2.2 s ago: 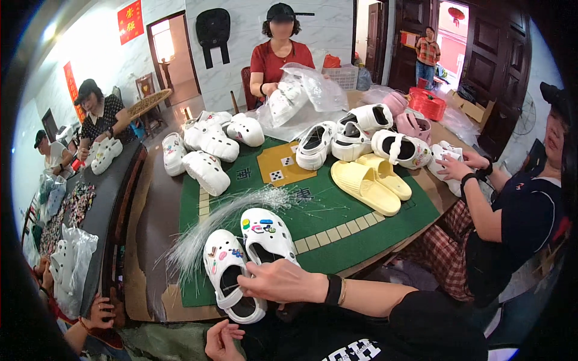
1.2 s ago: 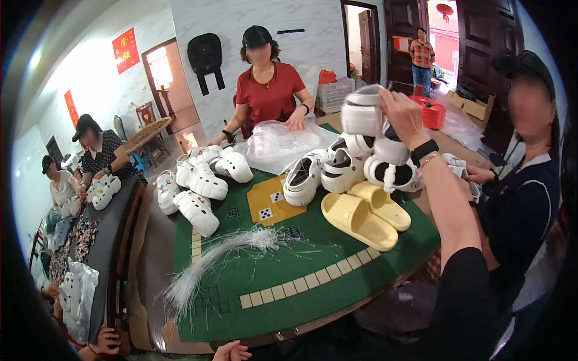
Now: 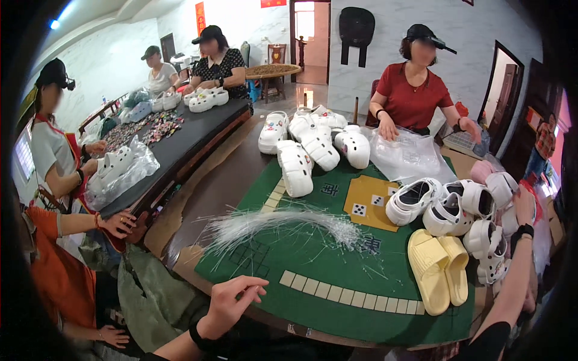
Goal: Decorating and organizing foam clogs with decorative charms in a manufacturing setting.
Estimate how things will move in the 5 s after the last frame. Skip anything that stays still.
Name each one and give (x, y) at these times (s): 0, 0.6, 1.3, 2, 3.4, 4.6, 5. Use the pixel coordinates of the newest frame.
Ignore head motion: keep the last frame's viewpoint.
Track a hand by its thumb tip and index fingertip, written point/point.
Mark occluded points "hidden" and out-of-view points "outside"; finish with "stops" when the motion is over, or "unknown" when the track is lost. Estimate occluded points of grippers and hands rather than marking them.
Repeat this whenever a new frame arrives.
pair of white clogs with colorful charms: (502, 197) (285, 162) stops
pair of white clogs with small charms: (309, 152) (309, 152) (316, 140) (303, 125) (276, 290) (286, 286) (285, 291)
thin clear plastic tie: hidden hidden hidden hidden (279, 261) (281, 317) (287, 320)
left hand: (256, 287)/(264, 282) (233, 266)/(237, 261) (227, 275)/(232, 270) (230, 266)/(234, 264) (223, 309)/(223, 297) (266, 326)/(268, 319) (283, 330)/(285, 319)
right hand: (515, 197)/(520, 193) (415, 156)/(417, 156) (326, 131)/(335, 128) (330, 106)/(339, 97) (295, 265)/(296, 258) (299, 317)/(304, 314) (294, 315)/(295, 311)

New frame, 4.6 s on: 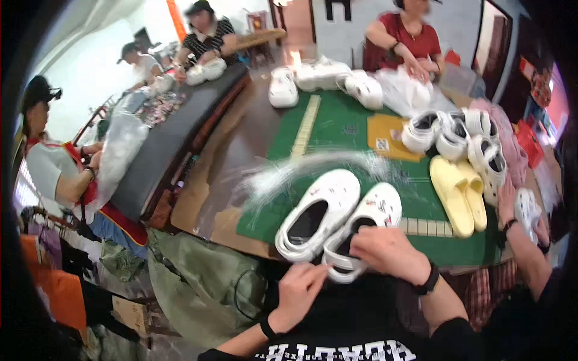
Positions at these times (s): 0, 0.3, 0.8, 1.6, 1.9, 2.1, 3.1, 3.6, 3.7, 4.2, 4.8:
pair of white clogs with small charms: (341, 221) (339, 228) (336, 230) (341, 226) (342, 226) (342, 226) (342, 225) (348, 221) (345, 223) (448, 151) (505, 121)
thin clear plastic tie: (339, 257) (342, 261) (310, 269) (294, 241) (294, 238) (292, 244) (381, 296) hidden hidden hidden hidden
left hand: (323, 272)/(325, 264) (339, 274)/(338, 261) (295, 275)/(296, 270) (289, 246)/(286, 235) (293, 244)/(295, 237) (291, 248)/(299, 244) (333, 306)/(343, 275) (203, 268)/(206, 259) (188, 265)/(197, 262) (202, 245)/(213, 233) (304, 197)/(316, 197)
right hand: (356, 253)/(361, 248) (350, 253)/(348, 249) (377, 224)/(375, 218) (308, 233)/(298, 231) (307, 239)/(299, 233) (302, 244)/(299, 238) (402, 292)/(410, 287) (322, 266)/(316, 240) (314, 256)/(306, 234) (472, 157)/(477, 140) (507, 120)/(510, 109)

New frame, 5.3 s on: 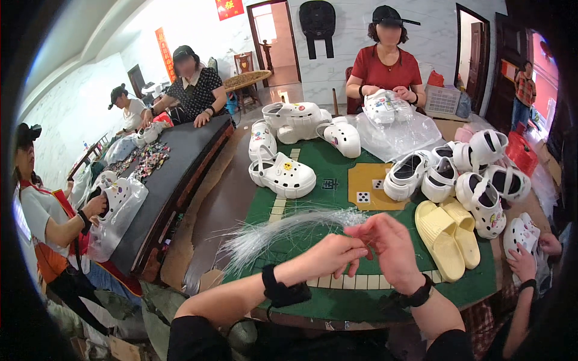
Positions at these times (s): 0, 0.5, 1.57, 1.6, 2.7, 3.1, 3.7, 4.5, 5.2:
white clog with yellow charm: (284, 176) (286, 180) (350, 272) (349, 273) (341, 288) (338, 289) (339, 287) (339, 279) (339, 279)
white clog with pink and flower charms: (262, 144) (262, 144) (262, 144) (262, 144) (295, 282) (293, 281) (293, 281) (293, 281) (298, 278)
thin clear plastic tie: hidden hidden hidden hidden (347, 318) (339, 310) (325, 321) (356, 305) (288, 325)
left hand: (359, 249)/(364, 256) (290, 166)/(279, 151) (285, 249)/(276, 231) (279, 245)/(266, 226) (296, 334)/(297, 313) (286, 343)/(288, 331) (315, 341)/(322, 320) (244, 329)/(245, 327) (272, 324)/(277, 316)
right hand: (373, 223)/(359, 231) (440, 259)/(429, 267) (370, 291)/(371, 283) (366, 290)/(368, 281) (349, 326)/(351, 314) (367, 313)/(363, 311) (336, 313)/(335, 311) (394, 287)/(396, 285) (309, 311)/(309, 309)

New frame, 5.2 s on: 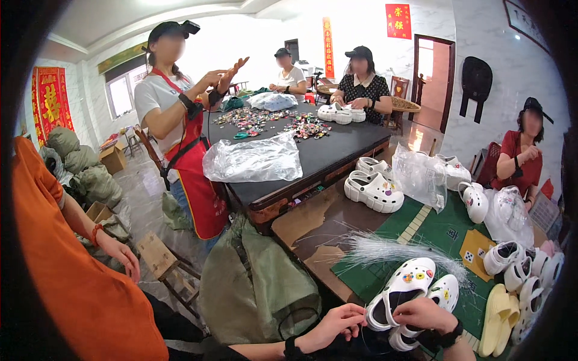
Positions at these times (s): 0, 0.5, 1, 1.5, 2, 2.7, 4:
white clog with pink and flower charms: (401, 291) (396, 284) (406, 283) (413, 279) (405, 280) (406, 287) (406, 287)
thin clear plastic tie: (370, 323) (374, 321) hidden hidden hidden (407, 303) (425, 310)
left hand: (362, 315)/(366, 312) (366, 321)/(372, 321) (384, 318)/(388, 318) (375, 286)/(376, 281) (388, 291)/(388, 293) (406, 304)/(410, 303) (417, 315)/(419, 310)
right hand: (397, 319)/(394, 319) (385, 316)/(388, 316) (385, 309)/(388, 305) (400, 300)/(408, 294) (408, 306)/(405, 303) (401, 319)/(404, 309) (432, 309)/(437, 305)

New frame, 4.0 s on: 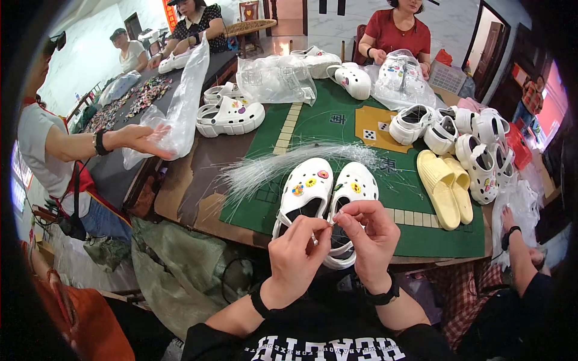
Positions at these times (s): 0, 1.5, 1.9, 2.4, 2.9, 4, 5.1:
thin clear plastic tie: (331, 223) (332, 237) (334, 236) (325, 236) (324, 233) (336, 235) (336, 240)
left hand: (326, 231)/(324, 226) (323, 240)/(321, 234) (324, 239)/(322, 232) (321, 238)/(320, 233) (318, 239)/(325, 234) (324, 240)/(322, 232) (330, 243)/(328, 238)
right hand: (340, 218)/(343, 211) (340, 238)/(338, 229) (339, 239)/(339, 229) (329, 241)/(332, 232) (331, 239)/(331, 231) (347, 240)/(349, 233) (341, 245)/(343, 237)

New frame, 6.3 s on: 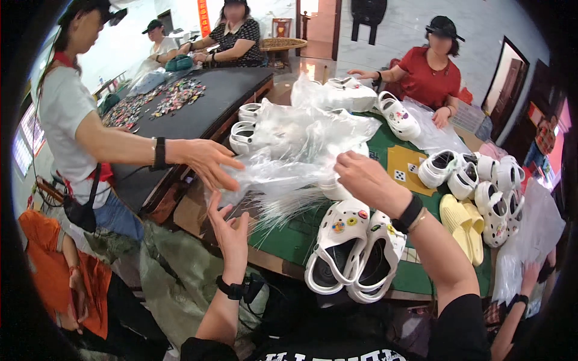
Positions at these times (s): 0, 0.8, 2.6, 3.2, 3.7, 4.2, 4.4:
white clog with yellow charm: (377, 257) (377, 257) (368, 243) (459, 176) (465, 189) stops
white clog with pink and flower charms: (338, 245) (338, 245) (339, 238) (450, 197) (438, 208) (433, 198) (437, 194)
clear plastic bag: (284, 162) (491, 244) (526, 245) stops
left hand: (247, 216)/(225, 197) (296, 140)/(296, 135) (335, 278)/(342, 268) (460, 210)/(462, 195) (403, 219)/(412, 197) (326, 155)/(328, 140) (335, 156)/(335, 141)
right hand: (348, 178)/(346, 176) (509, 266)/(511, 261) (505, 292)/(507, 290) (467, 273)/(478, 262) (443, 266)/(453, 244) (432, 240)/(439, 215) (445, 232)/(450, 211)

